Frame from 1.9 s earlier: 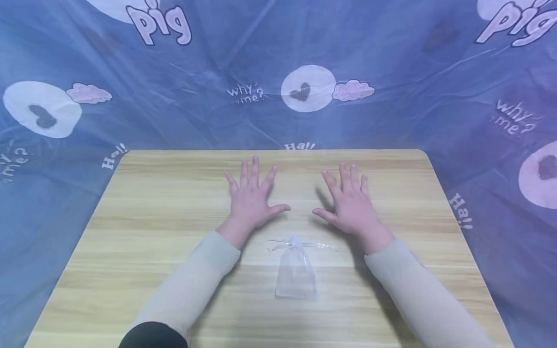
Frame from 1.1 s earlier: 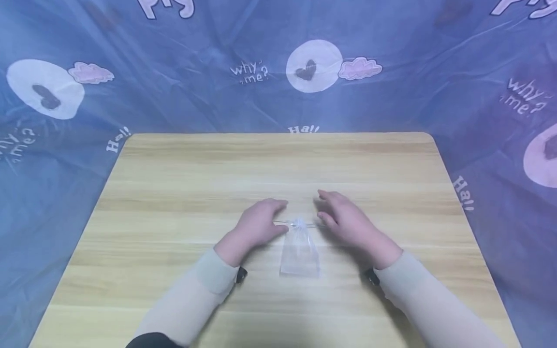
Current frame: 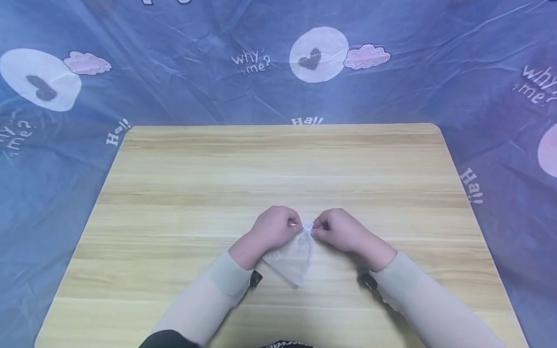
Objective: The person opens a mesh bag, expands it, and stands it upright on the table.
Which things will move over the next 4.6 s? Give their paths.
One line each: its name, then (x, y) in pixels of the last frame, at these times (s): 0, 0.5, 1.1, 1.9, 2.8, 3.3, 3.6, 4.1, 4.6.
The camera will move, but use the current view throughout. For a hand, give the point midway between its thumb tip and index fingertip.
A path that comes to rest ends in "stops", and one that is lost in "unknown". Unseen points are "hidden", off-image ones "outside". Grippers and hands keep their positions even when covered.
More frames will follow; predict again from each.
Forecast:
sheer white mesh drawstring bag: (294, 254) (294, 253) (302, 251) (302, 245) (305, 246) (307, 242) (307, 243) (301, 244) (301, 243)
left hand: (307, 229) (303, 230) (304, 225) (303, 225) (306, 227) (307, 224) (306, 223) (303, 220) (301, 219)
right hand: (319, 234) (317, 235) (315, 229) (324, 225) (317, 221) (318, 221) stops

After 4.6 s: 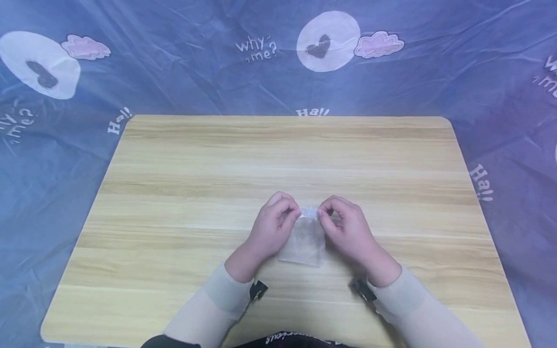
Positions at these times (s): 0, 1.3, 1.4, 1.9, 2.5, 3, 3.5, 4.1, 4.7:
sheer white mesh drawstring bag: (305, 238) (308, 233) (304, 233) (296, 232) (294, 235) (298, 237) (301, 241) (300, 253) (299, 255)
left hand: (305, 213) (305, 212) (305, 212) (304, 211) (295, 210) (305, 216) (310, 235) (309, 241) (303, 238)
right hand: (326, 215) (320, 215) (318, 220) (313, 229) (313, 230) (312, 229) (308, 236) (309, 238) (314, 236)

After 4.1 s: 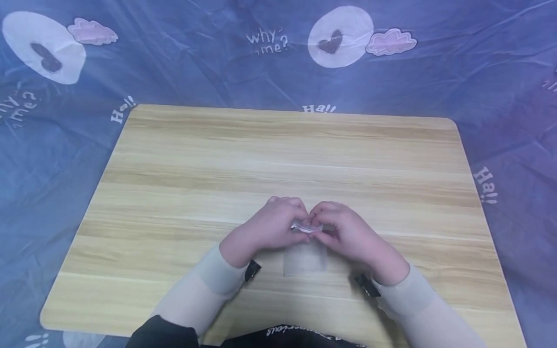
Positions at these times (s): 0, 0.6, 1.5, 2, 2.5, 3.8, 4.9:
sheer white mesh drawstring bag: (305, 249) (304, 251) (299, 253) (300, 253) (299, 251) (299, 235) (300, 251)
left hand: (315, 238) (308, 235) (302, 232) (299, 234) (298, 235) (316, 216) (301, 223)
right hand: (316, 235) (320, 233) (320, 235) (321, 237) (324, 238) (323, 234) (332, 234)

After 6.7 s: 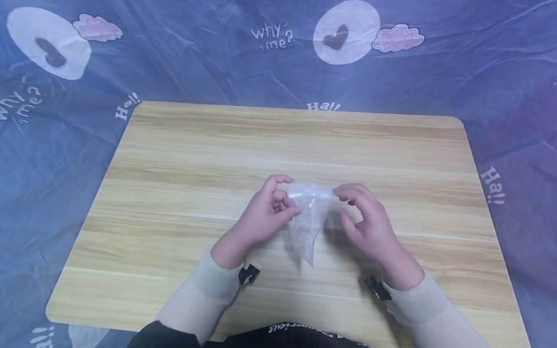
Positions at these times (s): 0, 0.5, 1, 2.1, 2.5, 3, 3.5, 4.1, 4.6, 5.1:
sheer white mesh drawstring bag: (309, 220) (306, 215) (311, 219) (319, 213) (318, 211) stops
left hand: (302, 196) (299, 192) (303, 192) (315, 215) (313, 215) (313, 219) (308, 217) stops
right hand: (342, 203) (328, 207) (327, 210) (333, 214) (331, 213) (333, 216) (336, 214) (337, 217) (338, 215) (335, 212)

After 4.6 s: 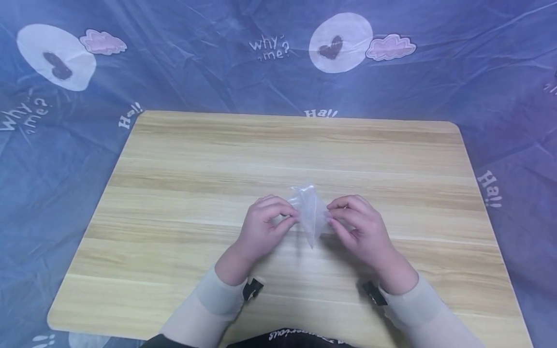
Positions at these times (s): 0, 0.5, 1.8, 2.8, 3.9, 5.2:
sheer white mesh drawstring bag: (311, 215) (311, 216) (312, 211) (311, 211) (307, 216) (317, 194)
left hand: (303, 219) (305, 220) (301, 218) (301, 215) (297, 209) (310, 219)

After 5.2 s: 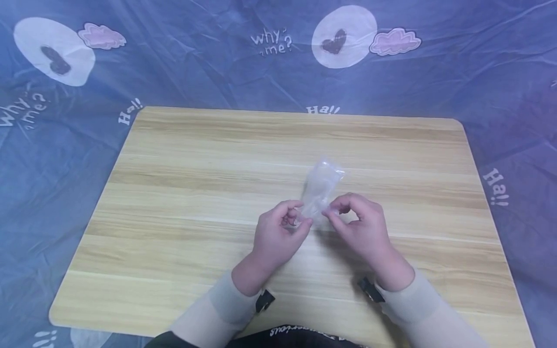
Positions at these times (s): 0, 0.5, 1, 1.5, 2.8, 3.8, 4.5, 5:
sheer white mesh drawstring bag: (319, 191) (316, 191) (309, 191) (305, 187) (304, 190) (302, 197) (307, 196) (307, 199)
left hand: (312, 217) (311, 218) (306, 222) (307, 216) (297, 217) stops

